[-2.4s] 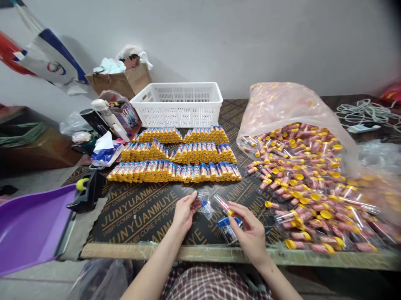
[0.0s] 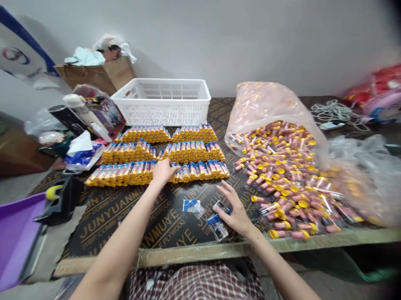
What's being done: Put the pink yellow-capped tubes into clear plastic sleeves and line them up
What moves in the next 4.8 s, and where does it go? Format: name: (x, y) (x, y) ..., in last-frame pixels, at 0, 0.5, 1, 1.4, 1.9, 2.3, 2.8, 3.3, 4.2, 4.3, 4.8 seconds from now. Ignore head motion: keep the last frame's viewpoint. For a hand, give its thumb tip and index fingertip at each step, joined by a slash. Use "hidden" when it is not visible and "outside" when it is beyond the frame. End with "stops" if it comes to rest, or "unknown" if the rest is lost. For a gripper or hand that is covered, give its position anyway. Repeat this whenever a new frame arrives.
pink tube with yellow cap: (240, 167) (240, 167) (234, 187) (210, 205) (202, 215) (201, 219) (208, 223) (175, 172) hidden hidden hidden
clear plastic sleeve with blue print: (192, 206) (191, 205) (191, 207) (190, 206) (189, 208) (198, 213) (207, 217) (175, 170) hidden hidden hidden
pink tube with yellow cap: (258, 199) (258, 199) (258, 199) (258, 199) (258, 199) (258, 199) (258, 199) (258, 199) (229, 195) (222, 198) (224, 204)
left hand: (231, 162)/(223, 164) (243, 204)/(235, 202) (241, 199)/(238, 202) (242, 193)/(240, 193) (238, 191)/(238, 196) (256, 206)/(252, 201) (263, 212)/(262, 214) (240, 166)/(231, 163) (240, 203)/(239, 205) (241, 204)/(238, 204) (245, 205)/(239, 206)
right hand: (272, 205)/(270, 186) (291, 169)/(287, 165) (280, 184)/(279, 177) (269, 208)/(265, 199) (264, 217)/(257, 205) (262, 218)/(261, 196) (267, 228)/(260, 197) (280, 201)/(280, 183) (282, 193)/(278, 185) (277, 196)/(272, 190) (278, 200)/(273, 195)

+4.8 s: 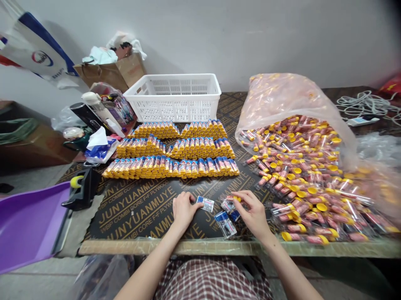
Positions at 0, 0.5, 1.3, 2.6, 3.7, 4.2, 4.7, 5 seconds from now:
pink tube with yellow cap: (233, 198) (228, 193) (222, 201) (207, 201) (214, 206) hidden hidden hidden
clear plastic sleeve with blue print: (206, 203) (204, 201) (203, 200) (200, 194) (213, 201) hidden hidden hidden
pink tube with yellow cap: hidden hidden hidden hidden hidden hidden (259, 182) (236, 193)
left hand: (253, 201)/(246, 200) (253, 198)/(248, 195) (251, 189)/(244, 191) (254, 190)/(251, 188) (267, 198)/(266, 203) (257, 158)/(246, 153) (249, 196)/(247, 198) (257, 200)/(250, 193)
right hand: (287, 197)/(282, 192) (286, 199)/(283, 193) (282, 208)/(279, 199) (268, 206)/(259, 197) (269, 213)/(263, 185) (282, 201)/(279, 180) (308, 183)/(305, 181) (285, 193)/(283, 185)

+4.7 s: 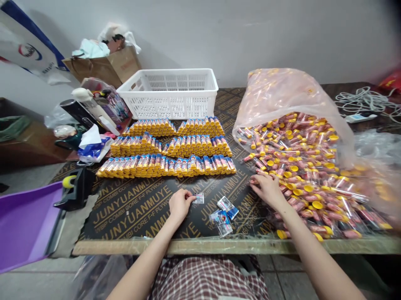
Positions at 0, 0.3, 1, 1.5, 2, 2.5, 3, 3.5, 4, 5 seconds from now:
pink tube with yellow cap: (256, 181) (231, 193) (230, 197) (219, 197) (222, 193) (218, 195) (203, 202) (210, 216) (211, 215) hidden
clear plastic sleeve with blue print: (197, 198) (199, 203) (203, 201) (204, 200) (208, 190) (192, 192) (192, 197) (206, 212) (208, 211) hidden
left hand: (246, 195)/(243, 198) (253, 200)/(246, 193) (255, 192)/(254, 190) (255, 190)/(254, 198) (249, 191)/(244, 180) (243, 182)/(243, 186) (245, 184)/(246, 183) (262, 202)/(263, 204) (263, 203)/(262, 206) (242, 180)/(236, 183)
right hand: (305, 182)/(302, 180) (281, 193)/(279, 184) (281, 196)/(277, 194) (267, 196)/(264, 195) (271, 189)/(270, 190) (276, 202)/(274, 190) (269, 209)/(259, 199) (269, 221)/(260, 193) (270, 223)/(264, 192) (315, 173)/(313, 169)

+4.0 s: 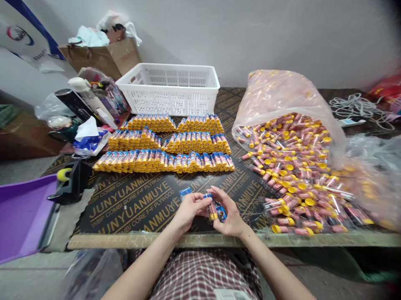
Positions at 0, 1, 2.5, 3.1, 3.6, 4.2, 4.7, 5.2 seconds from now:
pink tube with yellow cap: hidden (260, 171) (212, 196) (212, 198) (204, 201) (209, 212) stops
clear plastic sleeve with blue print: (185, 193) (185, 193) (191, 193) (191, 193) (197, 195) (207, 205) (207, 206) (205, 203)
left hand: (263, 197)/(262, 200) (241, 175)/(235, 179) (242, 182)/(241, 187) (241, 181)/(240, 187) (250, 187)/(248, 189) (263, 201)/(262, 206) (263, 203)/(264, 208) (264, 205)/(263, 205)
right hand: (268, 217)/(264, 187) (311, 171)/(309, 167) (271, 204)/(266, 192) (270, 206)/(265, 194) (267, 208)/(258, 198) (266, 220)/(258, 191) (266, 219)/(259, 190) (264, 216)/(258, 189)

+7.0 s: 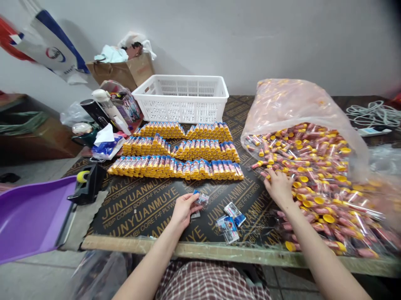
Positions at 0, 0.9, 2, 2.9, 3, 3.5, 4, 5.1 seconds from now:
pink tube with yellow cap: (266, 175) (214, 212) (219, 221) hidden hidden hidden hidden hidden
clear plastic sleeve with blue print: (201, 198) (206, 197) (218, 216) hidden hidden hidden hidden hidden
pink tube with yellow cap: (256, 165) (256, 165) (256, 165) (256, 164) (257, 172) (237, 207) (220, 208) (221, 223)
clear plastic sleeve with blue print: (195, 214) (195, 214) (195, 214) (196, 196) (196, 203) (206, 200) (205, 198) (223, 220)
left hand: (252, 192)/(249, 194) (261, 199)/(256, 193) (275, 217)/(274, 219) (246, 194)/(242, 196) (250, 196)/(244, 193) (255, 192)/(253, 193) (252, 190)/(250, 195) (276, 219)/(274, 218)
right hand: (318, 176)/(316, 170) (276, 220)/(267, 212) (276, 233)/(272, 200) (309, 167)/(303, 163) (311, 172)/(305, 171) (288, 209)/(286, 204) (280, 222)/(274, 210) (278, 235)/(273, 202)

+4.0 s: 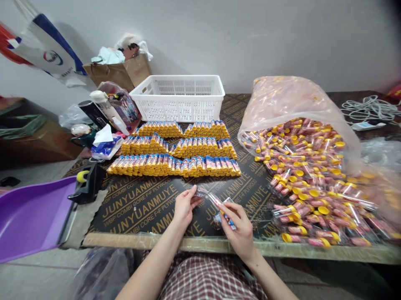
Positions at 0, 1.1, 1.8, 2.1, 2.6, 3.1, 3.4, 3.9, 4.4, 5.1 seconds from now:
pink tube with yellow cap: (217, 203) (218, 217) (214, 169) (209, 159) hidden hidden hidden hidden hidden hidden
clear plastic sleeve with blue print: (202, 193) (218, 210) (212, 165) (209, 156) hidden hidden hidden hidden hidden hidden
pink tube with yellow cap: hidden hidden hidden hidden (267, 170) (241, 188) (226, 213) (222, 213) (227, 198) (213, 204)
clear plastic sleeve with blue print: hidden hidden (221, 214) (221, 214) (222, 204) (213, 198) (217, 206) (216, 220) (197, 200) (197, 198)
left hand: (249, 185)/(248, 190) (272, 211)/(270, 211) (268, 208)/(263, 206) (267, 214)/(264, 211) (266, 209)/(263, 209) (263, 204)/(260, 197) (258, 203)/(263, 203) (267, 221)/(268, 208) (254, 190)/(253, 192) (245, 186)/(248, 193)
right hand: (276, 215)/(270, 203) (274, 227)/(269, 195) (267, 176)/(265, 152) (256, 165)/(252, 143) (328, 177)/(321, 178) (292, 189)/(293, 190) (271, 200)/(270, 206) (273, 221)/(282, 220) (280, 198)/(279, 186) (274, 212)/(268, 200)

